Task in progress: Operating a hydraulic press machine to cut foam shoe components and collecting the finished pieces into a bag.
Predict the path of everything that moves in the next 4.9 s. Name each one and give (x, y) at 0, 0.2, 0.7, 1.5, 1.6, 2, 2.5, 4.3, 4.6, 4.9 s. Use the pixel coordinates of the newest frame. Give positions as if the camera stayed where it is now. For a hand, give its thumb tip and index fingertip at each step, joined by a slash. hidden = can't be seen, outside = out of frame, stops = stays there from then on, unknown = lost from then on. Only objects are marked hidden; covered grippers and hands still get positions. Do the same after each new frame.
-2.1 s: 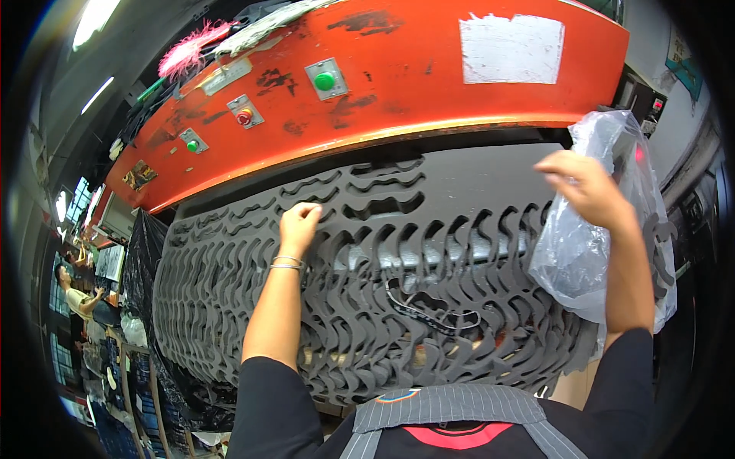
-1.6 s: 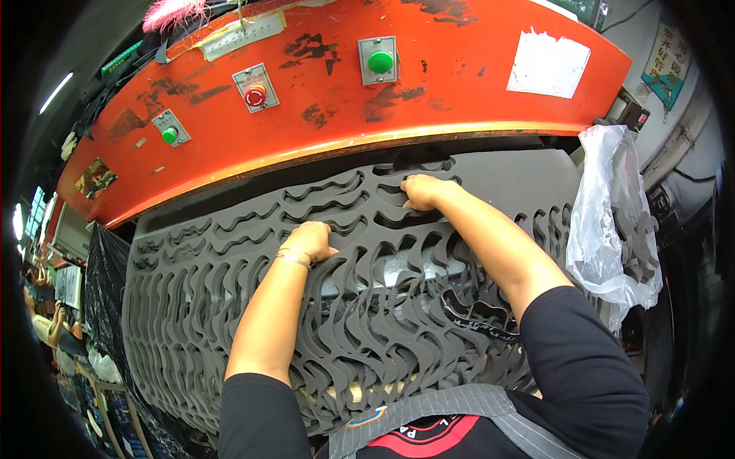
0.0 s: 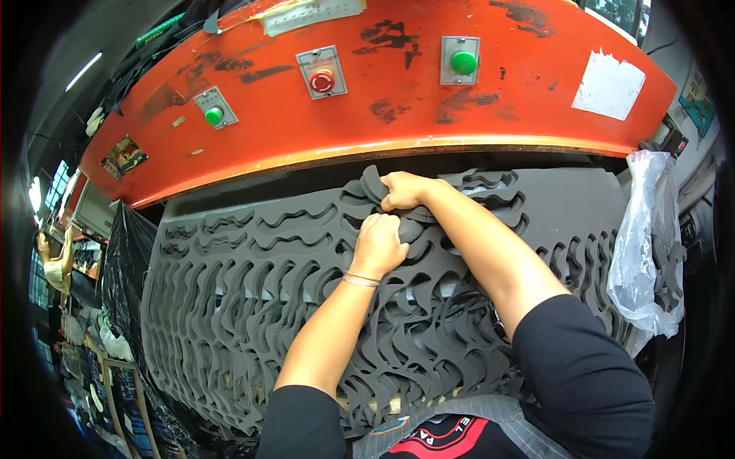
clear plastic bag: (648, 247) (648, 247) (648, 247) (648, 247) (648, 247) (648, 247) (648, 247) (648, 247) (648, 247) (649, 266)
bunch of gray foam pieces: (404, 232) (379, 217) (306, 204) (302, 214) (298, 213) (187, 239) (295, 234) (257, 124) (646, 188) (653, 214)
bunch of gray foam pieces: (377, 188) (372, 183) (362, 188) (358, 192) (359, 190) (360, 191) (360, 200) (694, 250) (662, 256) hidden
left hand: (396, 238)/(392, 225) (373, 237)/(362, 220) (294, 222)/(289, 207) (300, 238)/(290, 217) (299, 230)/(290, 213) (160, 221)/(173, 209) (286, 256)/(277, 245) (292, 210)/(338, 141) (657, 153)/(652, 155) (670, 190)/(652, 186)
right hand: (382, 206)/(377, 187) (379, 203)/(373, 186) (373, 206)/(364, 186) (355, 207)/(351, 203) (361, 207)/(357, 200) (370, 207)/(367, 198) (376, 207)/(368, 198) (702, 234)/(699, 225) (671, 251)/(677, 246) (667, 304)/(674, 312)

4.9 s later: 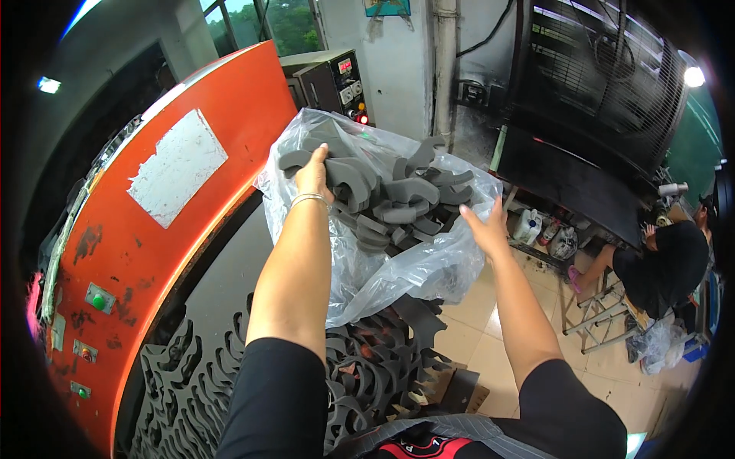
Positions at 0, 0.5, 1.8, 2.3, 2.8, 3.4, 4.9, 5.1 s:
clear plastic bag: (385, 218) (392, 211) (362, 217) stops
stack of curved gray foam pieces: hidden hidden (166, 431) (164, 436) (148, 417) (154, 443) (157, 398) (164, 412)
left hand: (322, 142)/(319, 156) (325, 184)/(322, 196) outside outside/(159, 457) outside (156, 455)/(150, 448) (146, 452)/(150, 449) (153, 455)/(153, 452)
right hand: (460, 211)/(492, 194) (460, 205)/(454, 189) (162, 447)/(163, 442) (166, 445)/(159, 436) (138, 411)/(135, 402) (149, 451)/(148, 448) (150, 396)/(151, 389) (153, 408)/(154, 400)

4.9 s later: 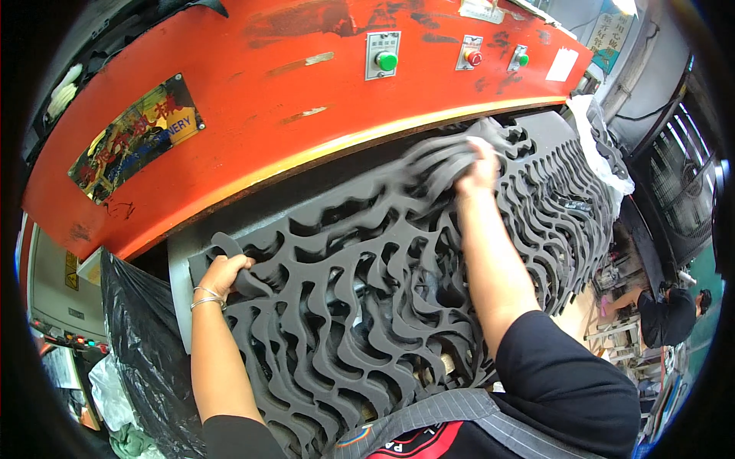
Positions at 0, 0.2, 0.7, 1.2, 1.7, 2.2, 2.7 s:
clear plastic bag: (599, 149) (599, 149) (599, 149) (599, 149) (599, 149) (599, 149) (573, 164)
stack of curved gray foam pieces: (439, 166) (509, 168) (386, 216) (556, 231) (621, 251) (596, 132) (574, 136)
small bunch of curved gray foam pieces: (240, 265) (247, 273) (125, 310) (345, 226) (628, 241) (593, 116) hidden
left hand: (241, 269)/(245, 268) (250, 279)/(243, 276) (114, 304)/(120, 295) (349, 201)/(346, 190) (630, 255)/(627, 240) (597, 116)/(593, 116) (578, 116)/(566, 91)
right hand: (456, 155)/(454, 151) (534, 152)/(528, 148) (393, 238)/(399, 223) (587, 202)/(567, 193) (651, 241)/(636, 229) (633, 190)/(632, 196) (605, 183)/(611, 185)

